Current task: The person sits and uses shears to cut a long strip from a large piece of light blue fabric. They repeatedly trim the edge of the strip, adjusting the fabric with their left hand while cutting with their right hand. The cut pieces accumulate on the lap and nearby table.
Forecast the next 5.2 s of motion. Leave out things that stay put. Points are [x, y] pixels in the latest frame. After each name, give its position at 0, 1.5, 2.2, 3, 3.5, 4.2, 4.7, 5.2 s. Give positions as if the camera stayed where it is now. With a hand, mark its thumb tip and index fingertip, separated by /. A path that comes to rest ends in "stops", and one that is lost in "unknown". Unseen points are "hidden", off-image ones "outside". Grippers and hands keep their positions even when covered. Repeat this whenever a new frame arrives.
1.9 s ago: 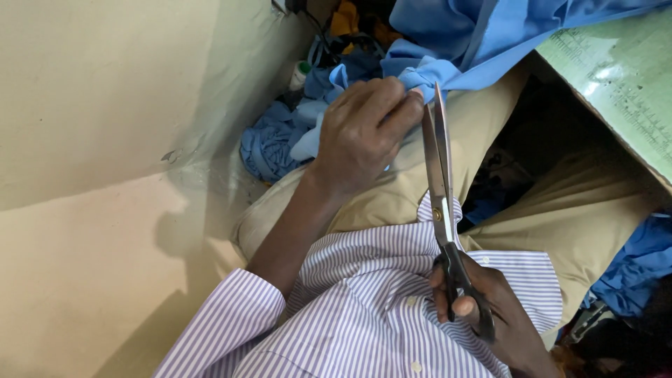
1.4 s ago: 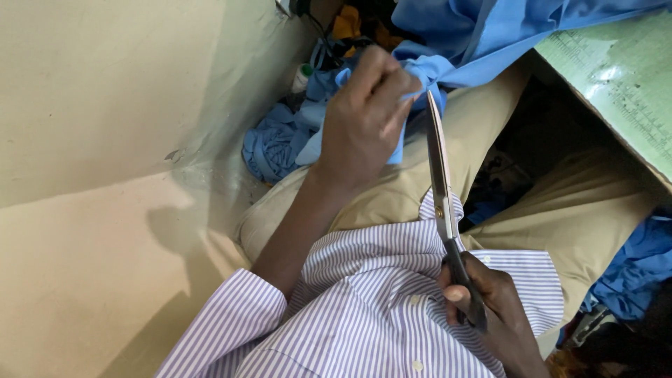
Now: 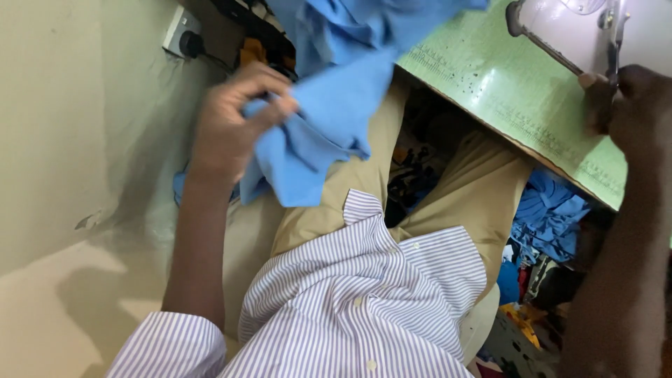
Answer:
black-handled metal shears: [613, 37] [348, 204] [341, 223] [378, 209] [363, 209] [379, 204] [407, 200] [377, 197]
large light blue fabric: [331, 79] [264, 91] [283, 81] [332, 60] [335, 59] [322, 53] [341, 45] [326, 49]
left hand: [287, 105]/[281, 105] [216, 145]/[212, 155] [230, 147]/[225, 153] [299, 126]/[299, 117] [309, 113]/[309, 119] [309, 110]/[305, 123] [335, 106]/[324, 90] [306, 100]/[306, 114]
right hand: [586, 80]/[596, 108] [381, 275]/[391, 261] [372, 289]/[376, 284] [402, 273]/[391, 283] [393, 275]/[376, 283] [390, 273]/[401, 274] [421, 266]/[419, 278] [399, 269]/[395, 266]

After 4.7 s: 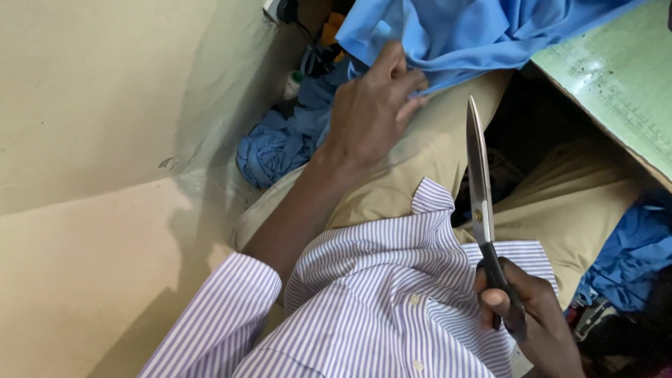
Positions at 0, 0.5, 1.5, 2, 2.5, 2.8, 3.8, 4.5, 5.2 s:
black-handled metal shears: [482, 215] [452, 206] [492, 224] [521, 248] [438, 239] [426, 235] [416, 236] [418, 235] [405, 226]
large light blue fabric: [452, 37] [443, 39] [461, 37] [435, 13] [466, 73] [469, 76] [443, 70] [442, 59] [403, 70]
left hand: [426, 102]/[420, 83] [403, 91]/[403, 106] [431, 109]/[432, 82] [324, 151]/[311, 139] [362, 123]/[350, 110] [358, 120]/[371, 112] [381, 127]/[380, 117] [365, 108]/[365, 101] [315, 114]/[322, 122]
right hand: [486, 290]/[476, 300] [465, 288]/[455, 282] [504, 304]/[498, 310] [520, 316]/[494, 319] [453, 306]/[440, 314] [448, 304]/[415, 308] [428, 313]/[411, 314] [425, 306]/[415, 311] [432, 318]/[417, 296]

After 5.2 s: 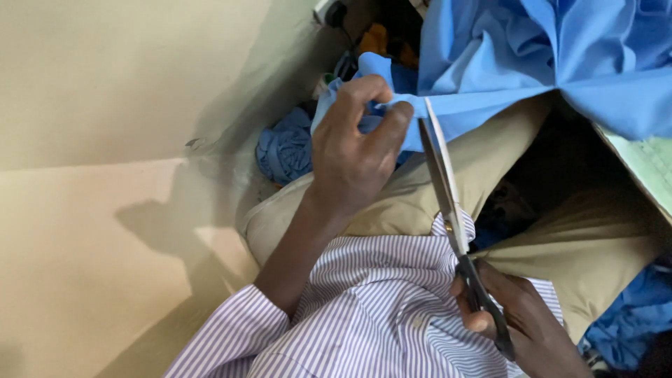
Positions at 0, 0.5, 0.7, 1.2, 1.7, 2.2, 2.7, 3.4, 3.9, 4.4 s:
black-handled metal shears: [454, 227] [479, 220] [488, 233] [501, 229] [487, 233] [496, 231] [516, 220] [536, 210] outside outside
large light blue fabric: [504, 65] [498, 74] [507, 73] [561, 63] [588, 49] [591, 36] [579, 45] [582, 22] [626, 25] [595, 14]
left hand: [395, 98]/[404, 106] [408, 106]/[407, 112] [417, 103]/[407, 108] [498, 113]/[502, 97] [522, 96]/[499, 115] [518, 80]/[523, 75] [523, 67]/[524, 67] [516, 43]/[522, 56] [610, 4]/[580, 16] outside
right hand: [479, 321]/[452, 299] [484, 304]/[492, 296] [498, 313]/[504, 313] [512, 307]/[465, 299] [508, 311]/[459, 303] [501, 297]/[485, 311] [527, 296]/[491, 295] [535, 282]/[535, 299] outside outside

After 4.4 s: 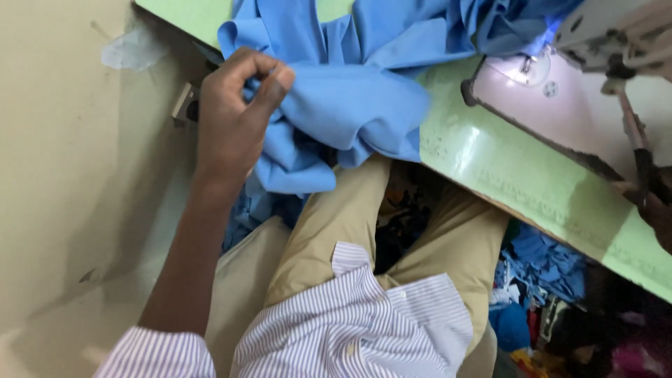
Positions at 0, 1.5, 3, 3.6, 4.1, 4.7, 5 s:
black-handled metal shears: [635, 134] [527, 151] [352, 264] [362, 268] [371, 263] [373, 239] [386, 228]
large light blue fabric: [341, 84] [320, 89] [327, 131] [312, 133] [317, 130] [322, 125] [308, 129]
left hand: [291, 68]/[286, 84] [249, 54]/[247, 63] [299, 176]/[295, 179] [292, 183]/[291, 201] [301, 178]/[296, 188] [285, 162]/[290, 170] [275, 166]/[281, 186]
right hand: [617, 187]/[635, 195] [522, 198]/[513, 222] [380, 328]/[368, 337] [390, 337]/[384, 339] [388, 327]/[401, 344] [397, 305]/[398, 306] [410, 297]/[419, 286]

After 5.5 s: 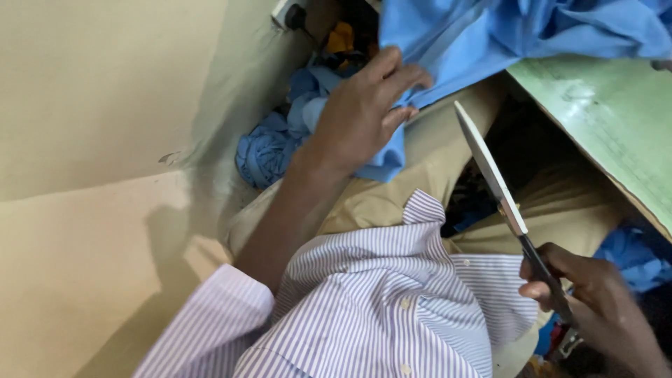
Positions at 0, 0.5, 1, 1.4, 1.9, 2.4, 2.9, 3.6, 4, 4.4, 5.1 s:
black-handled metal shears: [510, 211] [593, 249] [496, 231] [420, 239] [425, 239] [420, 248] [421, 245] [447, 235] [457, 229] [479, 222] [478, 231]
large light blue fabric: [462, 44] [605, 31] [492, 61] [458, 103] [456, 105] [450, 107] [447, 107] [462, 107] [444, 110] [446, 111] [518, 86]
left hand: [413, 114]/[421, 89] [532, 99]/[492, 111] [372, 137]/[368, 129] [374, 122]/[369, 121] [377, 122]/[366, 137] [376, 133]/[368, 150] [372, 128]/[374, 132] [388, 127]/[387, 119] [368, 121]/[371, 147] [375, 122]/[374, 145] [431, 124]/[433, 119]
right hand: [517, 286]/[528, 287] [572, 324]/[531, 311] [492, 306]/[478, 310] [447, 316]/[420, 317] [465, 325]/[430, 317] [462, 339]/[419, 324] [435, 319]/[432, 329] [474, 313]/[453, 311] [478, 314]/[478, 302] [497, 295]/[509, 289] [497, 314]/[464, 308]

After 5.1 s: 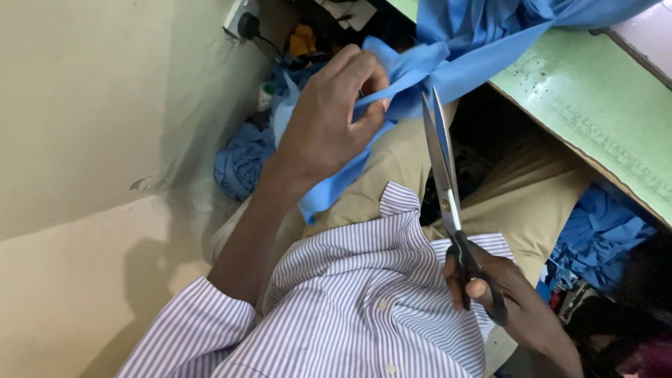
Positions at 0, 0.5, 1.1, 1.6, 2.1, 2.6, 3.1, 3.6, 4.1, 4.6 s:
black-handled metal shears: [447, 204] [440, 205] [439, 203] [465, 206] [454, 193] [474, 186] [513, 191] outside [491, 176] [397, 215]
large light blue fabric: [457, 53] [473, 45] [458, 45] [467, 35] [459, 39] [450, 33] [488, 17] [520, 40] [425, 115] [431, 115]
left hand: [382, 102]/[381, 97] [415, 89]/[407, 94] [406, 82]/[406, 79] [420, 71]/[418, 58] [386, 73]/[393, 74] [366, 71]/[374, 92] [418, 86]/[413, 71] [330, 333]/[259, 282] [340, 142]/[323, 139] [334, 110]/[333, 104]
right hand: [471, 282]/[444, 282] [464, 279]/[431, 280] [450, 271]/[443, 283] [482, 271]/[462, 291] [471, 267]/[461, 271] [488, 259]/[499, 256] [528, 262]/[523, 272] [659, 233]/[596, 223] [500, 265]/[482, 267] [437, 280]/[413, 292]

